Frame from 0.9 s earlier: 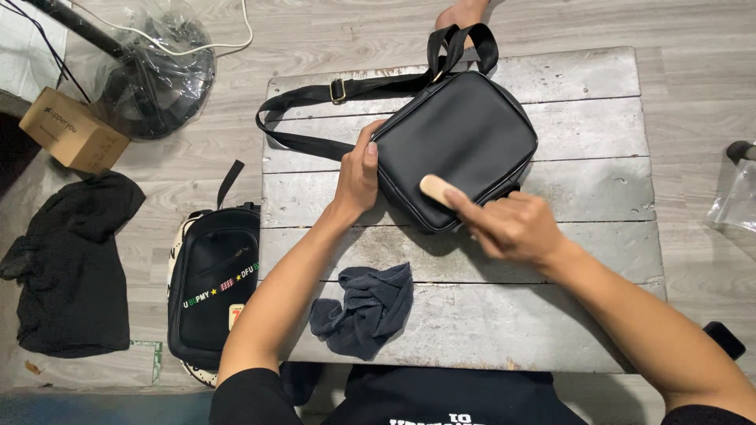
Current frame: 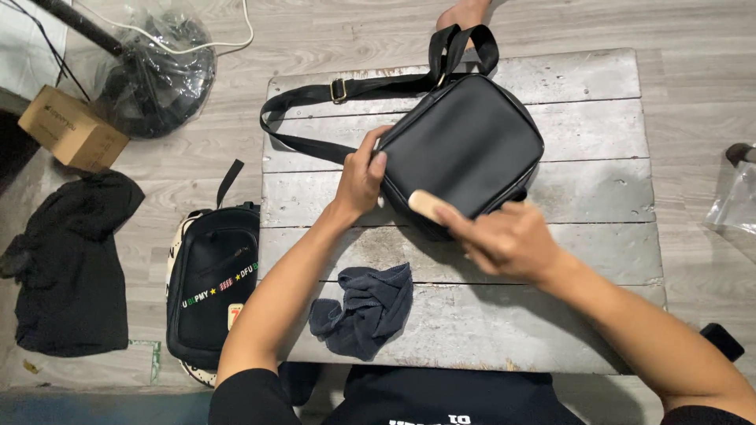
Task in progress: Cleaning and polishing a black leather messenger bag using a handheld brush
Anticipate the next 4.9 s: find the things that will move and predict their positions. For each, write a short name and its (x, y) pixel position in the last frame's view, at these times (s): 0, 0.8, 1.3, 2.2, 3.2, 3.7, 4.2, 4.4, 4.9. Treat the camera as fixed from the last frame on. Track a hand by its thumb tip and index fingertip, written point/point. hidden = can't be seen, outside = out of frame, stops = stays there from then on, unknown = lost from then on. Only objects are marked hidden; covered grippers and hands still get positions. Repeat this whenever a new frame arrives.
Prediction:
small wooden brush: (431, 208) (432, 205) (419, 206) (435, 133) (481, 112) (490, 124) (471, 145) (454, 159) (487, 128)
black leather messenger bag: (459, 152) (466, 158) (467, 158) (466, 167) stops
left hand: (385, 158)/(395, 127) (398, 164)/(406, 128) (399, 174)/(404, 133) (385, 157)/(406, 132) (388, 154)/(406, 135) stops
right hand: (468, 233)/(442, 210) (471, 230)/(445, 213) (460, 233)/(473, 240) (463, 166)/(457, 157) (494, 139)/(484, 108) (503, 154)/(492, 126) (491, 166)/(466, 137) (483, 181)/(460, 159) (508, 155)/(490, 130)

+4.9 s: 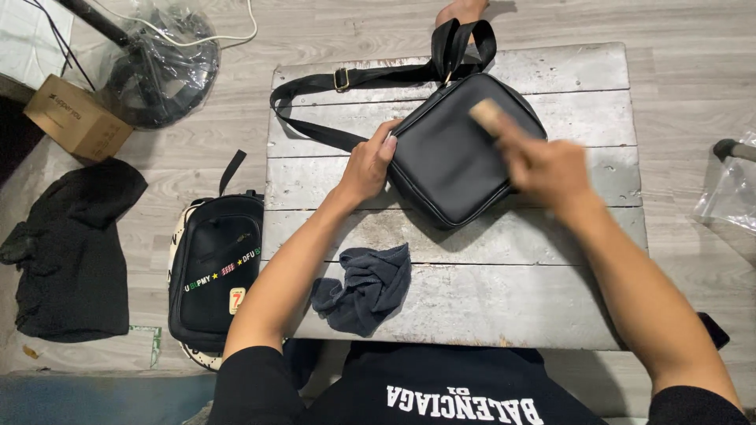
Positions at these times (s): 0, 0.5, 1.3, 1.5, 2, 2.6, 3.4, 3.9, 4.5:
small wooden brush: (490, 118) (500, 109) (441, 167) (509, 105) (467, 141) (427, 186) (449, 158) (428, 182) (449, 150)
right hand: (511, 145)/(493, 120) (514, 138)/(508, 122) (473, 184)/(445, 161) (521, 135)/(514, 118) (490, 163)/(463, 129) (461, 202)/(435, 186) (477, 182)/(455, 164) (461, 205)/(439, 192) (475, 172)/(451, 145)

